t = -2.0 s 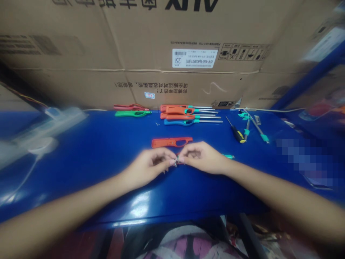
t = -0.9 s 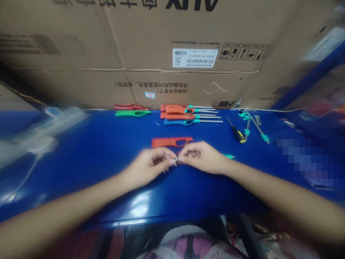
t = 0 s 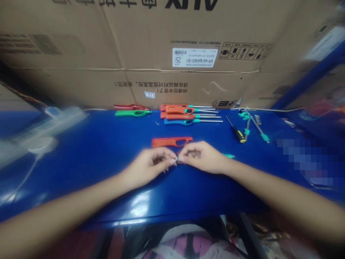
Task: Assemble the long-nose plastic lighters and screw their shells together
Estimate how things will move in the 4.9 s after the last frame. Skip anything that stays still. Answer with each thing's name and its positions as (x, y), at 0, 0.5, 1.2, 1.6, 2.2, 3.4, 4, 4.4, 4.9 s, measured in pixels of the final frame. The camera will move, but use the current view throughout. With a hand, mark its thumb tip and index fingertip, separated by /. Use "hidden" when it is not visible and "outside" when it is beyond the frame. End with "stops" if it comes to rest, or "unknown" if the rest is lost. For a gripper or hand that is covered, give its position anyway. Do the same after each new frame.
left hand: (176, 162)/(177, 161) (176, 162)/(177, 161) (176, 161)/(177, 159) (176, 160)/(176, 154) (177, 161)/(177, 159) stops

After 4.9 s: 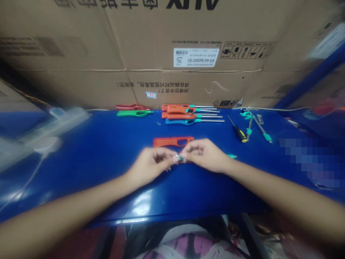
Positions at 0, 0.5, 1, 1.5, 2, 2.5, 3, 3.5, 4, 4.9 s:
left hand: (179, 160)/(179, 157) (179, 160)/(178, 158) (179, 160)/(178, 158) (178, 159)/(178, 156) (178, 159)/(179, 157) (172, 163)/(173, 161) (170, 163)/(172, 161) (168, 161)/(172, 160) (168, 162)/(170, 162) (169, 162)/(170, 163)
right hand: (179, 158)/(182, 158) (179, 156)/(183, 156) (179, 156)/(183, 156) (179, 154)/(183, 156) (181, 154)/(181, 157) (186, 165)/(180, 156) (188, 162)/(181, 155) (188, 170)/(173, 160) stops

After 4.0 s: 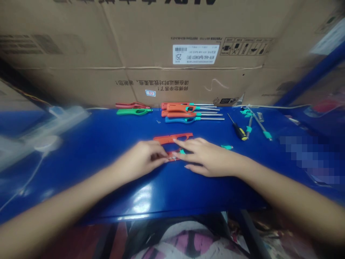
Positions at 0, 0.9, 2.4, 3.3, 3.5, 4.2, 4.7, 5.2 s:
left hand: (168, 160)/(170, 160) (169, 160)/(170, 161) (172, 160)/(174, 161) (167, 162)/(171, 157) (172, 165)/(179, 160) (171, 164)/(186, 161) stops
right hand: (188, 167)/(174, 157) (188, 167)/(174, 159) (184, 155)/(184, 159) (194, 158)/(194, 158) (194, 158)/(193, 159) (196, 156)/(193, 158) stops

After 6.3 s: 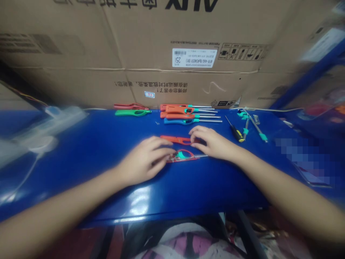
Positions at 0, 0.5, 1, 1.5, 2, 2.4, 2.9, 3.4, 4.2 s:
orange lighter shell cover half: (176, 140) (176, 147) (176, 155) (175, 156) (175, 153) (176, 148) (172, 151) (171, 158) (174, 153)
orange lighter body with teal trigger and metal nozzle: (180, 157) (179, 157) (178, 159) (178, 160) (177, 155) (177, 150) (175, 152) (173, 158) (176, 153)
left hand: (167, 158)/(176, 154) (166, 154)/(172, 144) (166, 163)/(171, 157) (165, 164)/(169, 158) (166, 158)/(169, 154) (163, 155)/(167, 150) (168, 145)/(171, 152) (171, 165)/(179, 154) (169, 161)/(174, 152)
right hand: (193, 145)/(193, 145) (189, 144)/(185, 139) (187, 161)/(182, 152) (185, 162)/(182, 153) (187, 157)/(184, 154) (188, 153)/(188, 149) (184, 161)/(179, 146) (185, 160)/(180, 155) (191, 153)/(189, 150)

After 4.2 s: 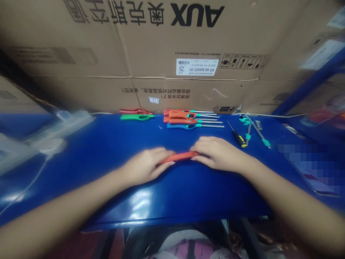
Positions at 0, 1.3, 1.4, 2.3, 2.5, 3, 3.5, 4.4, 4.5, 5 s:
orange lighter body with teal trigger and metal nozzle: (178, 158) (176, 156) (176, 157) (184, 155) (183, 156) (183, 156) (185, 157) stops
black and yellow screwdriver: (238, 138) (238, 138) (238, 138) (238, 138) (238, 138) (238, 138) (237, 131) (178, 123) (177, 121) (177, 120)
left hand: (172, 164)/(177, 156) (174, 161)/(170, 168) (174, 163)/(171, 167) (170, 160)/(174, 151) (171, 161)/(174, 152) (170, 162)/(175, 151) (171, 164)/(175, 151) (172, 163)/(178, 154) stops
right hand: (194, 158)/(192, 154) (195, 155)/(193, 153) (195, 156)/(193, 154) (205, 153)/(206, 153) (204, 151)/(206, 154) (203, 151)/(206, 153) (229, 136)/(232, 129) (176, 125)/(172, 125) (175, 121)/(172, 122) (176, 119)/(173, 120)

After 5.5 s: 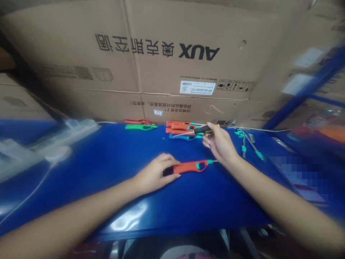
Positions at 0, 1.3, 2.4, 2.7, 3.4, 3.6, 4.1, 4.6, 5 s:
black and yellow screwdriver: (197, 131) (200, 150) stops
tiny silver screw: (171, 137) (176, 168) (175, 171) (176, 171) stops
left hand: (180, 176)/(183, 165) (179, 169)/(178, 172) (177, 172)/(177, 171) (176, 172)/(177, 171) (179, 174)/(180, 168) (179, 173)/(179, 168) (179, 174)/(180, 163) stops
right hand: (206, 123)/(208, 130) (202, 134)/(199, 143) stops

